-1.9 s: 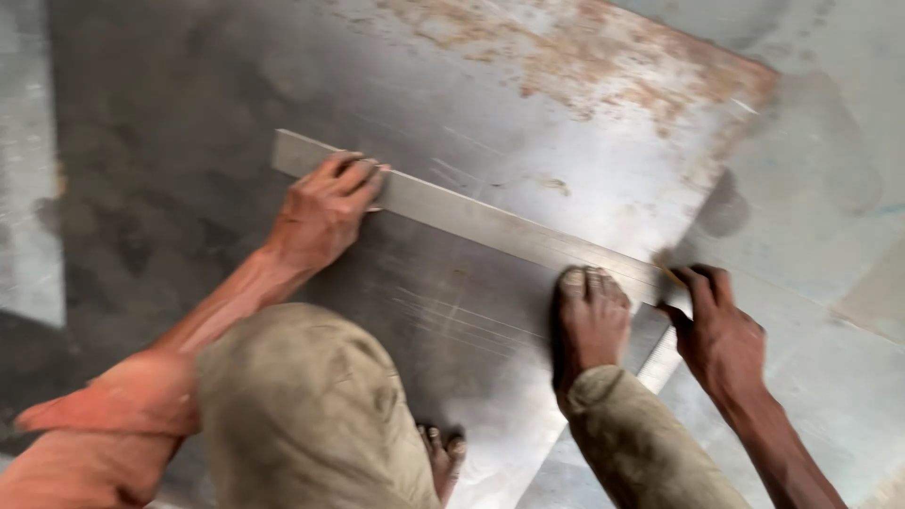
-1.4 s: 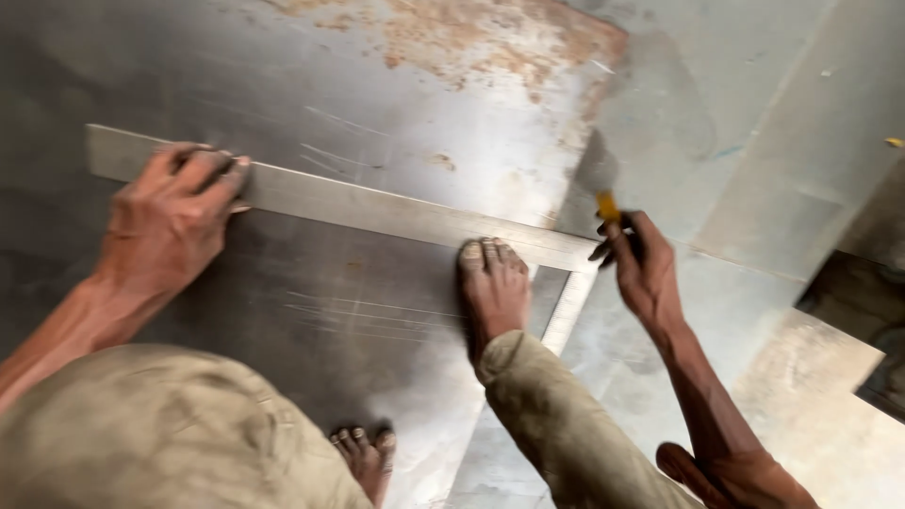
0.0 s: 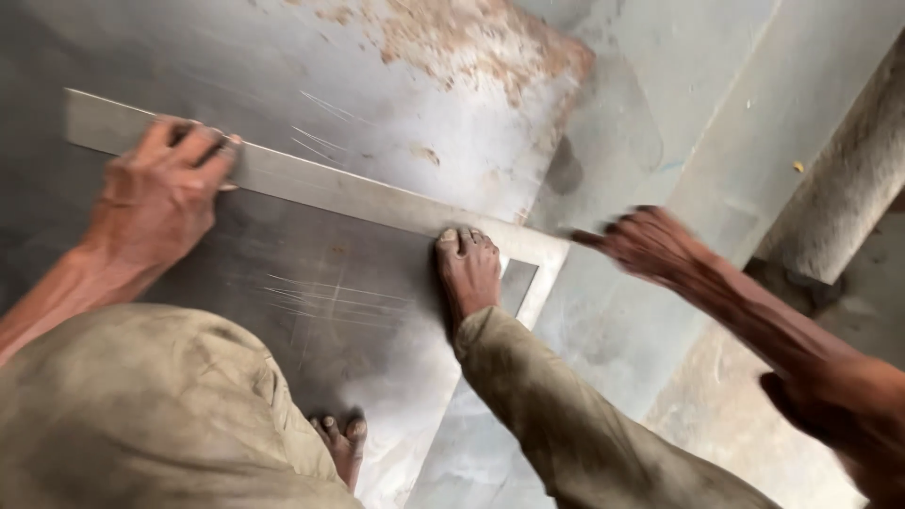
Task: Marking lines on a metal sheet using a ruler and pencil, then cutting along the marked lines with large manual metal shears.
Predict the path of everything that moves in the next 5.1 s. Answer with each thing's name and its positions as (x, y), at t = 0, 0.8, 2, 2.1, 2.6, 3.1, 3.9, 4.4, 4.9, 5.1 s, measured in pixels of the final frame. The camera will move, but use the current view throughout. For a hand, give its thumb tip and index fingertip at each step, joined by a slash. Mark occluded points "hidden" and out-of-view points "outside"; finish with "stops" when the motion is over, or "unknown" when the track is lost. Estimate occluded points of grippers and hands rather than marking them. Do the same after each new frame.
steel L-shaped square ruler: (361, 197) (372, 181) (350, 218) (352, 221) (367, 197) (358, 174) (356, 176) (366, 181) (344, 169) (344, 171)
flat yellow marking tool: (570, 233) (535, 202) (505, 240) (514, 247) (526, 225) (530, 203) stops
left hand: (213, 175)/(225, 142) (213, 178)/(216, 124) (211, 215)/(210, 166) (216, 221)/(216, 169) (218, 183)/(217, 131) (222, 165)/(227, 118) (202, 165)/(222, 123) (212, 160)/(227, 118) stops
right hand: (451, 241)/(455, 234) (529, 241)/(538, 199) (504, 270)/(514, 235) (512, 275)/(524, 239) (517, 254)/(526, 219) (523, 237)/(535, 200) stops

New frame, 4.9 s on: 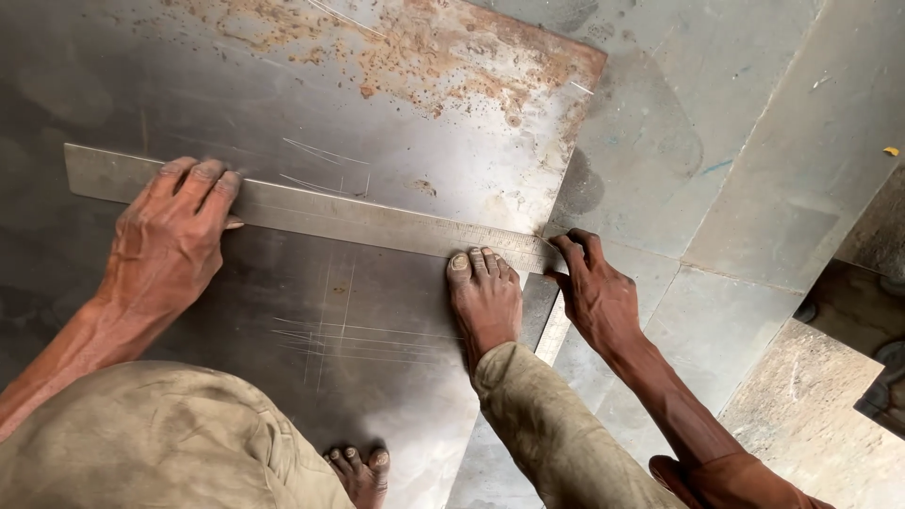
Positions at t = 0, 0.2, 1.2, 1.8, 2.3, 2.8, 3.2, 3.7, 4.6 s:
steel L-shaped square ruler: (353, 221) (354, 223) (375, 228) (381, 226) (379, 223) (376, 220) (364, 217) (356, 215) (357, 221)
flat yellow marking tool: (549, 242) (551, 246) (534, 215) (601, 243) (555, 240) (551, 259) (546, 244) (544, 251) (536, 253)
left hand: (221, 212)/(235, 174) (221, 217)/(233, 180) (244, 218)/(222, 120) (239, 216)/(223, 151) (236, 216)/(238, 166) (222, 220)/(239, 191) (201, 226)/(232, 171) (201, 222)/(221, 176) (196, 230)/(213, 180)
right hand: (552, 274)/(561, 240) (554, 275)/(561, 242) (480, 285)/(494, 247) (480, 281)/(472, 253) (555, 277)/(564, 238) (558, 279)/(563, 238) (548, 271)/(551, 235) (545, 271)/(551, 233) (552, 274)/(555, 239)

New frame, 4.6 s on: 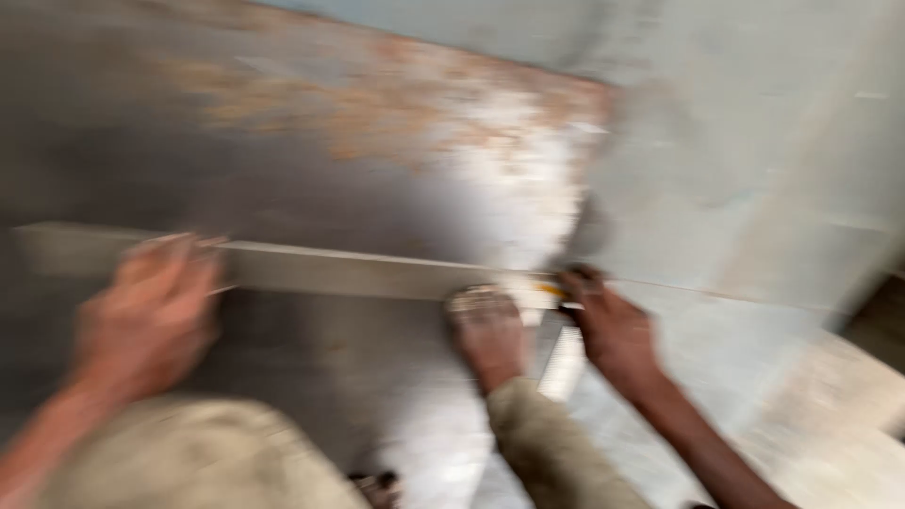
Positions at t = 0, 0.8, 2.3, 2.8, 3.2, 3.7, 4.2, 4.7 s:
steel L-shaped square ruler: (361, 276) (380, 282) (384, 283) (394, 268) (502, 297) (391, 86) (397, 41) (393, 39)
flat yellow marking tool: (552, 290) (459, 252) (590, 341) (557, 312) (710, 375) (710, 39) (757, 48) outside
left hand: (204, 298)/(214, 249) (226, 280)/(238, 250) (243, 290)/(282, 244) (353, 280)/(384, 236) (333, 309)/(376, 232) (288, 124)/(275, 64) (306, 73)/(279, 8) (304, 63)/(271, 8)
right hand: (569, 313)/(572, 276) (477, 289)/(467, 245) (573, 363)/(588, 351) (573, 345)/(581, 299) (790, 405)/(755, 353) (659, 79)/(708, 27) (744, 65)/(735, 60) (598, 6)/outside

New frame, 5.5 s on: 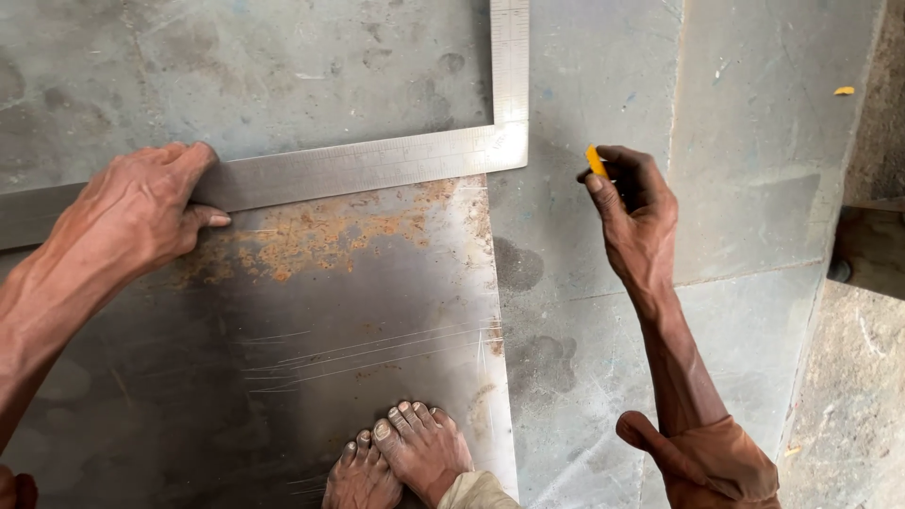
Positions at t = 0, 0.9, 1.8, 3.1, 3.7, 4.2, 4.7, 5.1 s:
steel L-shaped square ruler: (290, 177) (282, 177) (264, 177) (210, 192) (227, 175) (190, 214) (204, 198) (215, 194)
flat yellow marking tool: (597, 164) (473, 194) (474, 190) (450, 88) (455, 95) (422, 126) (266, 242) (288, 229)
right hand: (588, 176)/(600, 151) (463, 203)/(471, 184) (461, 198)/(473, 180) (456, 135)/(455, 108) (481, 96)/(488, 107) (446, 174)/(419, 123) (257, 262)/(266, 232) (275, 245)/(287, 220)

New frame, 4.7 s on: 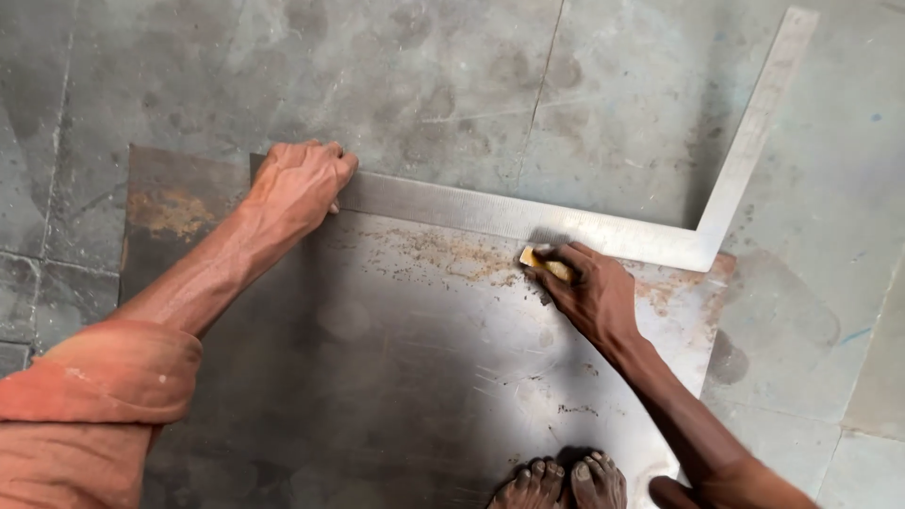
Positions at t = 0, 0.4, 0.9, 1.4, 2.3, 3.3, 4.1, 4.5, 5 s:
steel L-shaped square ruler: (495, 215) (501, 214) (501, 212) (495, 213) (490, 214) (496, 209) (571, 353) (533, 349) (514, 339)
flat yellow marking tool: (544, 263) (546, 259) (502, 391) (547, 256) (531, 255) (514, 380) (869, 324) (760, 322) (814, 402)
left hand: (330, 192)/(333, 169) (333, 197)/(339, 166) (332, 192)/(337, 163) (331, 190)/(332, 163) (330, 191)/(333, 168) (328, 185)/(331, 161) (374, 332)/(368, 286) (436, 359)/(469, 311) (436, 363)/(461, 314)
right hand: (534, 275)/(542, 256) (534, 267)/(545, 251) (546, 316)/(546, 302) (538, 256)/(546, 245) (518, 261)/(529, 248) (546, 253)/(557, 249) (873, 355)/(873, 307) (740, 335)/(752, 323) (797, 397)/(806, 375)

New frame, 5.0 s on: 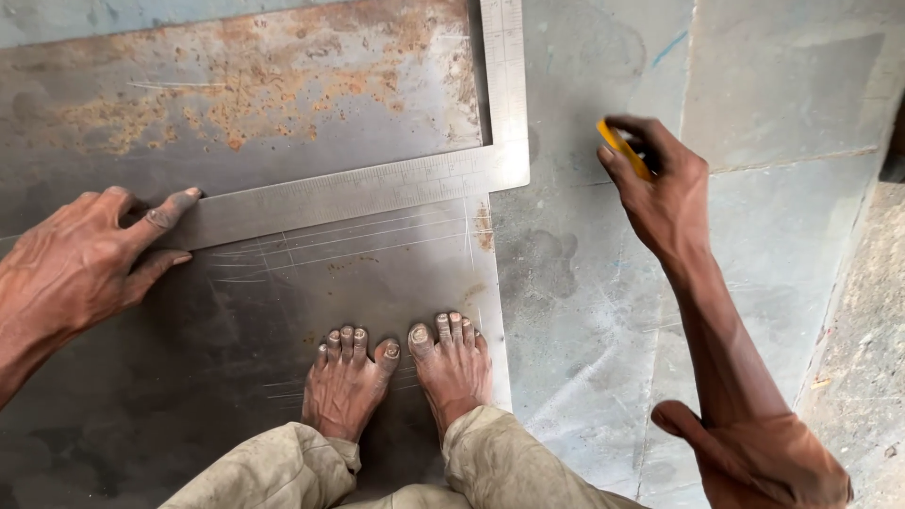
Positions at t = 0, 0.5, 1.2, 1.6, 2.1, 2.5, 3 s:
flat yellow marking tool: (622, 148) (624, 172) (479, 216) (463, 211) (480, 212) (490, 306) (497, 206)
right hand: (602, 151)/(611, 120) (600, 170)/(613, 153) (468, 224)/(476, 206) (471, 232)/(490, 231) (475, 224)/(482, 203) (492, 282)/(493, 278) (493, 214)/(496, 195)

